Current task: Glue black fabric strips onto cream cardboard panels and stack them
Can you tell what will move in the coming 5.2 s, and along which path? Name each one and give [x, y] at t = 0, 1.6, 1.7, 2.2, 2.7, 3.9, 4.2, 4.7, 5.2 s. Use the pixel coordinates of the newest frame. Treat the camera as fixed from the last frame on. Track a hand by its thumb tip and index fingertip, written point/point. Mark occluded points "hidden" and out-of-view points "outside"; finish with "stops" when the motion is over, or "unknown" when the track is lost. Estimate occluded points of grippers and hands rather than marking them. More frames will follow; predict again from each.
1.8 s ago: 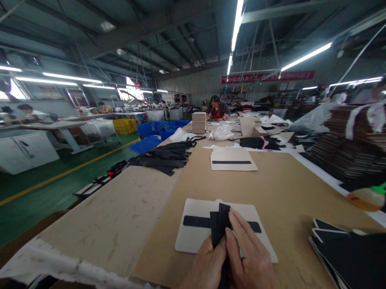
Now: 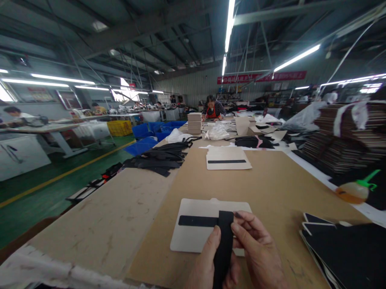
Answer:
cream cardboard panel with black backing: [214, 227] [214, 227] [214, 227] [218, 242] [218, 261] stops
bunch of black fabric strips: [223, 249] [192, 254] [153, 254] [140, 261] [150, 246] [156, 248] [153, 245] [149, 242] [147, 241]
black fabric strip: hidden [294, 247] [282, 250] [264, 261] [245, 243] [201, 227] [207, 220] [213, 223] [214, 223]
left hand: [216, 226]/[236, 278] [207, 266]/[205, 264] [182, 248]/[193, 238] [163, 252]/[183, 229] [164, 249]/[179, 240] [169, 256]/[181, 241] [165, 256]/[180, 242] [162, 253]/[182, 236] [165, 247]/[182, 236]
right hand: [234, 224]/[233, 216] [282, 229]/[276, 213] [272, 228]/[270, 219] [265, 257]/[256, 243] [234, 226]/[233, 232] [190, 223]/[188, 224] [207, 224]/[202, 217] [244, 220]/[246, 222] [246, 221]/[246, 223]

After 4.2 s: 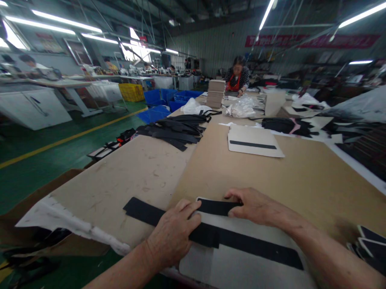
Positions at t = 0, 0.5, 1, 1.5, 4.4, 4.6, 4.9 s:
cream cardboard panel with black backing: [254, 144] [254, 144] [254, 144] [254, 144] [253, 141] [254, 147] [253, 169]
bunch of black fabric strips: [171, 222] [166, 219] [165, 218] [163, 219] [210, 151] [206, 157] [187, 193]
black fabric strip: [235, 210] [235, 216] [233, 217] [231, 214] hidden hidden [373, 230]
left hand: [184, 236]/[200, 224] [180, 231]/[201, 219] [183, 226]/[201, 218] [186, 225]/[204, 204] [233, 149]/[230, 147] [227, 154]/[229, 154] [206, 200]/[221, 192]
right hand: [234, 214]/[226, 204] [277, 217]/[279, 220] [280, 219]/[279, 221] [285, 224]/[272, 221] [271, 151]/[273, 156] [272, 161]/[272, 166] [273, 217]/[270, 202]

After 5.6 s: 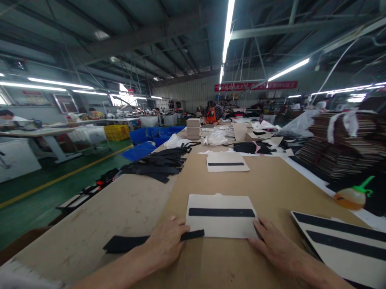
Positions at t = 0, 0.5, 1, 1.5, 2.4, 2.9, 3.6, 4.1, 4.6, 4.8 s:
cream cardboard panel with black backing: [221, 215] [223, 235] stops
bunch of black fabric strips: [154, 240] [199, 263] [201, 259] [186, 253] [159, 239] [158, 238] [159, 237] stops
black fabric strip: hidden hidden [215, 264] [252, 248] [215, 212] [214, 213] [215, 214] [215, 214] [223, 217] [223, 218]
left hand: [186, 236]/[192, 231] [225, 244]/[227, 268] [224, 243]/[229, 253] [204, 264]/[197, 279] [184, 231]/[190, 223] [182, 232]/[189, 227] [183, 233]/[191, 224] [184, 234]/[191, 224] [182, 233]/[192, 224] [181, 233]/[191, 224]
right hand: [253, 237]/[252, 225] [223, 241]/[218, 218] [239, 228]/[238, 233] [261, 194]/[259, 196] [198, 206]/[197, 207] [196, 208]/[195, 209] [196, 209]/[194, 212] [196, 209]/[193, 213] [240, 213]/[234, 209] [249, 216]/[245, 213]

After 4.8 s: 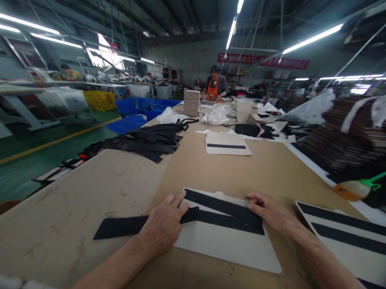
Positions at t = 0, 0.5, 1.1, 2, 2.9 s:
bunch of black fabric strips: [147, 224] [144, 224] [144, 224] [151, 225] [162, 226]
black fabric strip: [222, 206] [220, 201] [219, 200] [222, 202] [214, 201]
left hand: [174, 221]/[185, 211] [174, 220]/[186, 209] [173, 221]/[185, 209] [185, 210]/[197, 195] [194, 221]/[204, 201]
right hand: [251, 206]/[246, 201] [252, 202]/[249, 195] [251, 202]/[249, 197] [259, 217]/[244, 204] [235, 203]/[216, 199]

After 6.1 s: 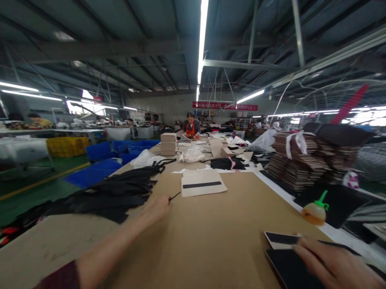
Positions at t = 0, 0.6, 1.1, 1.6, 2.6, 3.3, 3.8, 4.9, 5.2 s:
cream cardboard panel with black backing: [203, 185] [201, 188] [191, 269] outside stops
bunch of black fabric strips: [170, 199] [184, 193] outside outside outside outside hidden outside outside
black fabric strip: hidden hidden hidden hidden hidden outside outside [175, 274] [177, 274]
left hand: [175, 204]/[171, 207] [188, 197]/[184, 196] outside outside outside outside unknown

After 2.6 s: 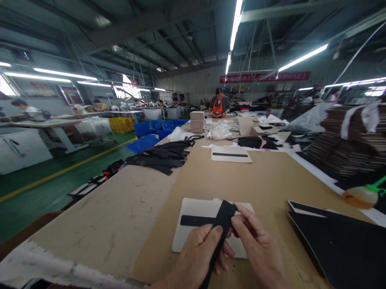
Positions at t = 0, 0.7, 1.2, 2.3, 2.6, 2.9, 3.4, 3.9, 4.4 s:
bunch of black fabric strips: [216, 245] [211, 244] hidden [168, 229] [168, 228] [165, 227] [162, 227] stops
black fabric strip: hidden [223, 228] [242, 213] [212, 208] [213, 208] [212, 208] [219, 210] stops
right hand: [235, 217]/[231, 208] [227, 226]/[227, 234] [216, 191]/[218, 195] [190, 203]/[189, 207] [190, 203]/[189, 207] [189, 202]/[189, 206] [242, 207]/[240, 207] [245, 205]/[245, 205] [245, 205]/[245, 204]

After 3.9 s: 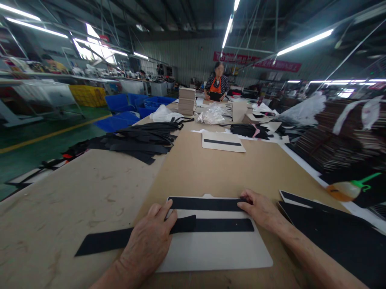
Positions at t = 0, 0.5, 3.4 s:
cream cardboard panel with black backing: [297, 200] [297, 200] [279, 187]
cream cardboard panel with black backing: [338, 241] [338, 241] [350, 221]
bunch of black fabric strips: [136, 237] [135, 236] [277, 180]
black fabric strip: [300, 200] [300, 200] [282, 183]
black fabric strip: [208, 204] [207, 204] [253, 209]
left hand: [163, 229]/[175, 214] [163, 229]/[175, 214] [287, 194]/[282, 196]
right hand: [241, 203]/[241, 202] [240, 202]/[240, 201] [371, 216]/[369, 193]

